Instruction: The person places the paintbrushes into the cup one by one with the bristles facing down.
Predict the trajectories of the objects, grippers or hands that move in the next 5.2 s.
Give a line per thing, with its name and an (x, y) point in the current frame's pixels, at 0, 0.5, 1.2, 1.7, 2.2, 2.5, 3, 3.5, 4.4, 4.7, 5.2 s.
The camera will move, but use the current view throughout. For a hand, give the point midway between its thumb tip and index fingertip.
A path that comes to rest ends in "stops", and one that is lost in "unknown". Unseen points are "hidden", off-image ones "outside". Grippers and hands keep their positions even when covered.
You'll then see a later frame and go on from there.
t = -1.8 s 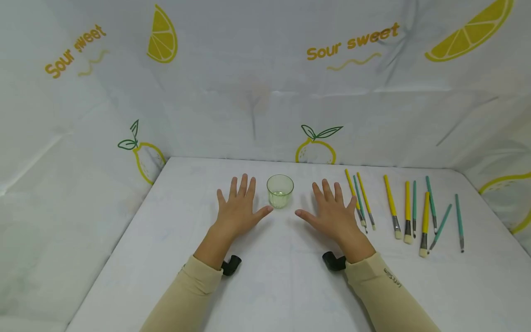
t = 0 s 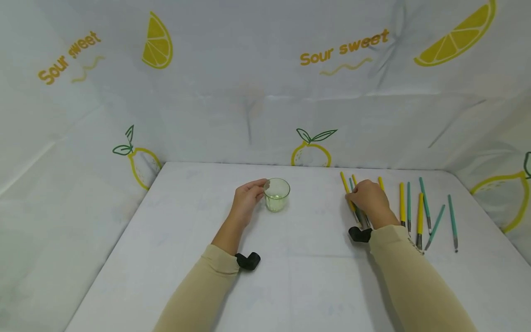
thin yellow paintbrush: (349, 196) (347, 196) (330, 169) (314, 153) (289, 158) (283, 163) (277, 170) stops
right hand: (357, 199) (358, 199) (338, 174) (322, 156) (297, 161) (291, 164) (284, 170) (283, 172) (284, 171) (295, 166) (342, 165)

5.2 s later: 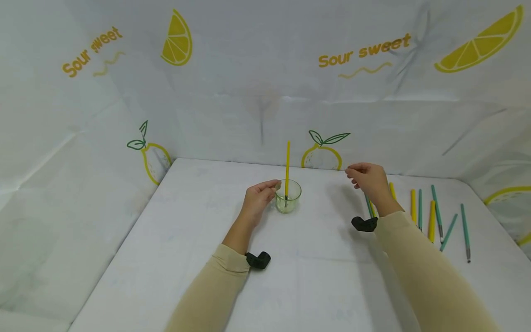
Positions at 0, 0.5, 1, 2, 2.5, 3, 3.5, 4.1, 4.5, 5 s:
thin yellow paintbrush: (373, 208) (373, 208) (372, 207) (372, 207) (370, 197) (352, 179) (327, 160) (307, 160) (298, 170) (292, 174)
right hand: (353, 169) (378, 196) (380, 203) (378, 205) (374, 192) (357, 172) (335, 157) (314, 158) (305, 166) (297, 171)

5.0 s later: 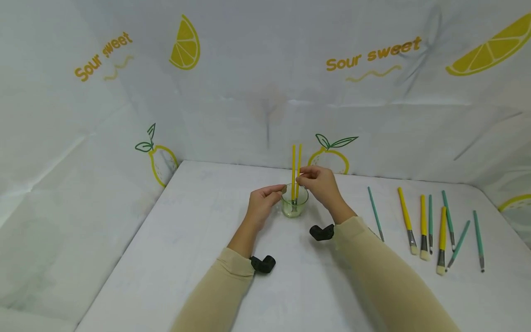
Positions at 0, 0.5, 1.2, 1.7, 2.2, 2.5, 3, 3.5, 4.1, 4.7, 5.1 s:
thin teal paintbrush: (377, 216) (377, 216) (377, 216) (377, 216) (377, 216) (377, 216) (376, 215) (374, 214) (372, 205) (358, 177) (344, 167)
right hand: (303, 175) (302, 177) (312, 173) (359, 178) (379, 199) (382, 210) (382, 213) (380, 213) (378, 200) (365, 172) (352, 164)

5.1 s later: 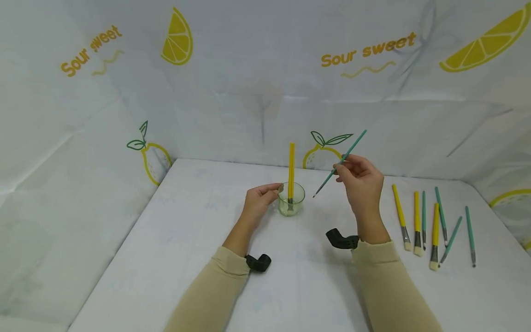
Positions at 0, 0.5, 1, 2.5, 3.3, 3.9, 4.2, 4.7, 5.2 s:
thin teal paintbrush: (339, 163) (319, 173) (308, 183) (302, 184) stops
wide yellow paintbrush: (402, 217) (402, 217) (402, 217) (402, 217) (402, 217) (400, 217) (393, 213) (353, 186) (331, 163)
right hand: (347, 161) (329, 168) (315, 181) (330, 178) (407, 191) (406, 213) (399, 206) (361, 178) (338, 161)

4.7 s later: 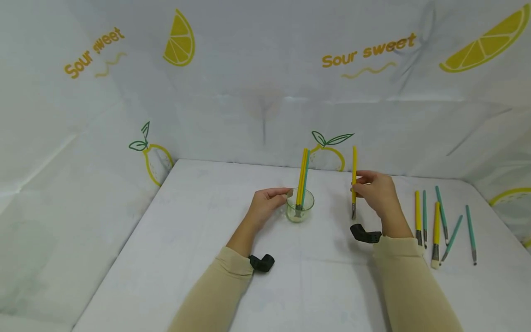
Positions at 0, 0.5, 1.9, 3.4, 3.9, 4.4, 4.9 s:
wide yellow paintbrush: (354, 185) (333, 163) (308, 180) stops
right hand: (362, 178) (339, 160) (315, 176) (314, 177) (377, 175) (428, 205) unknown

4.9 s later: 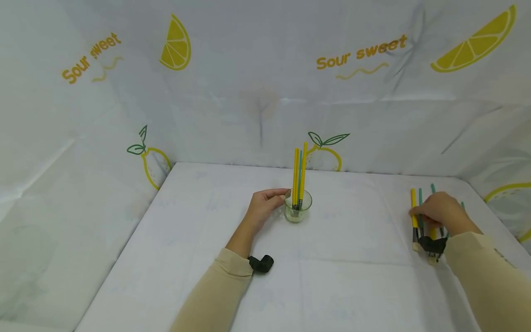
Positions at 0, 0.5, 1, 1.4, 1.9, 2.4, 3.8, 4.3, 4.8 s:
wide yellow paintbrush: (414, 219) (412, 219) (412, 218) (411, 218) (379, 199) (344, 170) (307, 181) (304, 180) (300, 180)

